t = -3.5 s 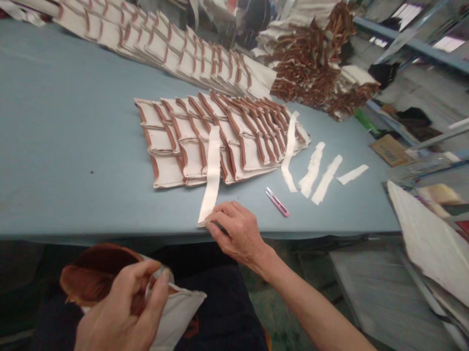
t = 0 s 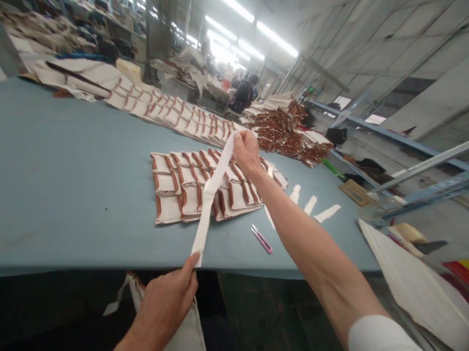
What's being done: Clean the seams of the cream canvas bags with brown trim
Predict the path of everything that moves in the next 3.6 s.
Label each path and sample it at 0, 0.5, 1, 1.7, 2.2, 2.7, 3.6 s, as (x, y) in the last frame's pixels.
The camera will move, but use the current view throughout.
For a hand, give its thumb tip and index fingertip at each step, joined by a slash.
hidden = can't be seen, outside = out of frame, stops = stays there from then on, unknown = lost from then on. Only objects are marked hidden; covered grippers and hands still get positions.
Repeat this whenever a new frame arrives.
cream canvas bag with brown trim: (183, 327) (141, 295) (141, 290) outside outside hidden outside
frayed white fabric strip: (220, 171) (223, 149) (224, 121) (163, 331) outside hidden outside
left hand: (186, 275)/(196, 256) (182, 282)/(195, 261) (186, 276)/(193, 249) outside/(206, 350) outside outside outside
right hand: (235, 134)/(235, 140) (239, 113)/(232, 118) (228, 90)/(221, 108) (165, 224)/(195, 266) outside unknown

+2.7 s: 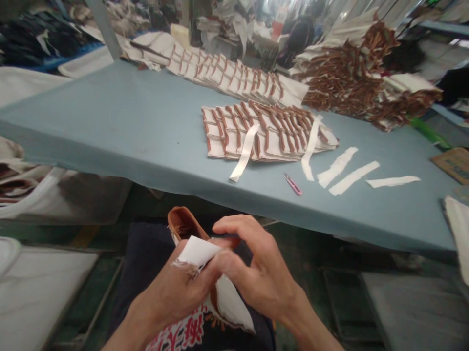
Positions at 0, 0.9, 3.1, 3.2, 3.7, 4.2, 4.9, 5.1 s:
cream canvas bag with brown trim: (220, 288) (181, 274) (176, 267) (176, 268) (178, 258) (179, 250) (175, 271) (174, 278)
frayed white fabric strip: (199, 253) (200, 258) (194, 243) (195, 244) (197, 245) (199, 244) (193, 270) (203, 285)
left hand: (225, 256)/(237, 258) (173, 274)/(174, 293) (170, 238)/(175, 258) (172, 236)/(179, 253) (178, 248)/(180, 246) (176, 245)/(184, 250) (177, 258)/(182, 277) (169, 263)/(184, 278)
right hand: (216, 246)/(213, 235) (194, 248)/(197, 259) (183, 233)/(186, 241) (183, 232)/(187, 240) (182, 233)/(187, 241) (181, 237)/(192, 241) (183, 233)/(200, 251) (199, 225)/(198, 230)

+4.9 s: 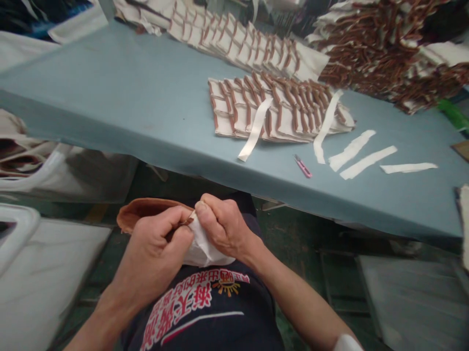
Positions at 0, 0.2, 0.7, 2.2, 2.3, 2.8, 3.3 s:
cream canvas bag with brown trim: (187, 239) (187, 243) (187, 237) (189, 230) (189, 232) (183, 238) (184, 222)
frayed white fabric strip: (204, 239) (216, 251) (219, 266) (217, 282) (218, 285) (205, 300) (205, 297)
left hand: (189, 227)/(194, 244) (182, 229)/(196, 244) (178, 229)/(192, 226) (176, 240)/(186, 230) (172, 240)/(190, 233) (178, 241)/(167, 252) (198, 232)/(174, 258)
right hand: (193, 205)/(210, 222) (212, 193)/(210, 200) (188, 227)/(209, 226) (204, 241)/(209, 240) (211, 242)/(213, 244) (185, 257)/(201, 253) (190, 248)/(211, 250)

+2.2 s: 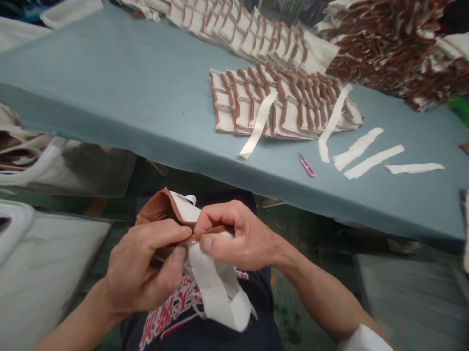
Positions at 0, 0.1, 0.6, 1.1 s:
cream canvas bag with brown trim: (187, 234) (187, 236) (180, 242) (181, 226)
frayed white fabric strip: (216, 291) (217, 294) (203, 310) (203, 309)
left hand: (174, 243)/(184, 234) (170, 244)/(188, 237) (176, 246)/(165, 255) (196, 239)/(171, 265)
right hand: (203, 248)/(208, 246) (210, 248)/(212, 250) (182, 265)/(199, 259) (187, 255)/(210, 256)

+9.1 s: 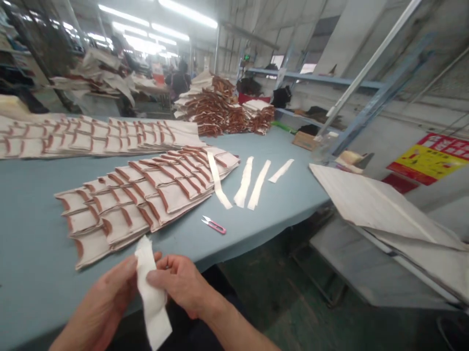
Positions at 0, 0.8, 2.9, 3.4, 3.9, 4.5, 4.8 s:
cream tape strip: (151, 292) (232, 225) (232, 232) stops
cream tape strip: (216, 180) (216, 180) (216, 180) (216, 180) (216, 180) (159, 216) (153, 196)
layered batch of canvas bags: (147, 197) (147, 197) (112, 219) (86, 238) (116, 207) stops
left hand: (149, 259)/(147, 262) (230, 214)/(230, 211) unknown
right hand: (139, 276)/(157, 275) (238, 233)/(238, 238) (134, 214)/(130, 204) (92, 274)/(89, 242) (160, 200)/(161, 201) (147, 190)/(151, 192) (146, 182)/(144, 185)

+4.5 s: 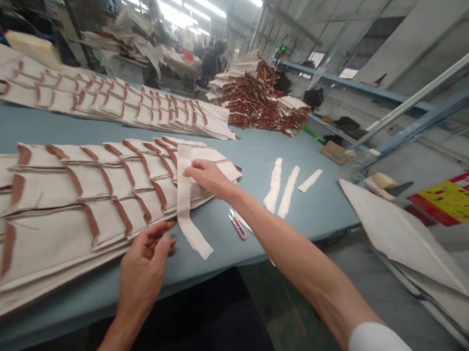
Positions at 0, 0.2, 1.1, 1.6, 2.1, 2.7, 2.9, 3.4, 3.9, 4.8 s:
cream tape strip: (245, 224) (245, 224) (245, 224) (245, 224) (245, 224) (245, 224) (245, 224) (240, 233) (250, 238) (253, 237)
cream tape strip: (184, 203) (194, 183) (262, 173) (260, 184) (258, 188) stops
pink thread snips: (237, 224) (237, 224) (237, 224) (237, 224) (237, 224) (235, 225) (220, 230) (212, 222) (215, 222) (202, 228)
right hand: (184, 174)/(190, 177) (197, 167)/(199, 170) (262, 153)/(262, 155) unknown

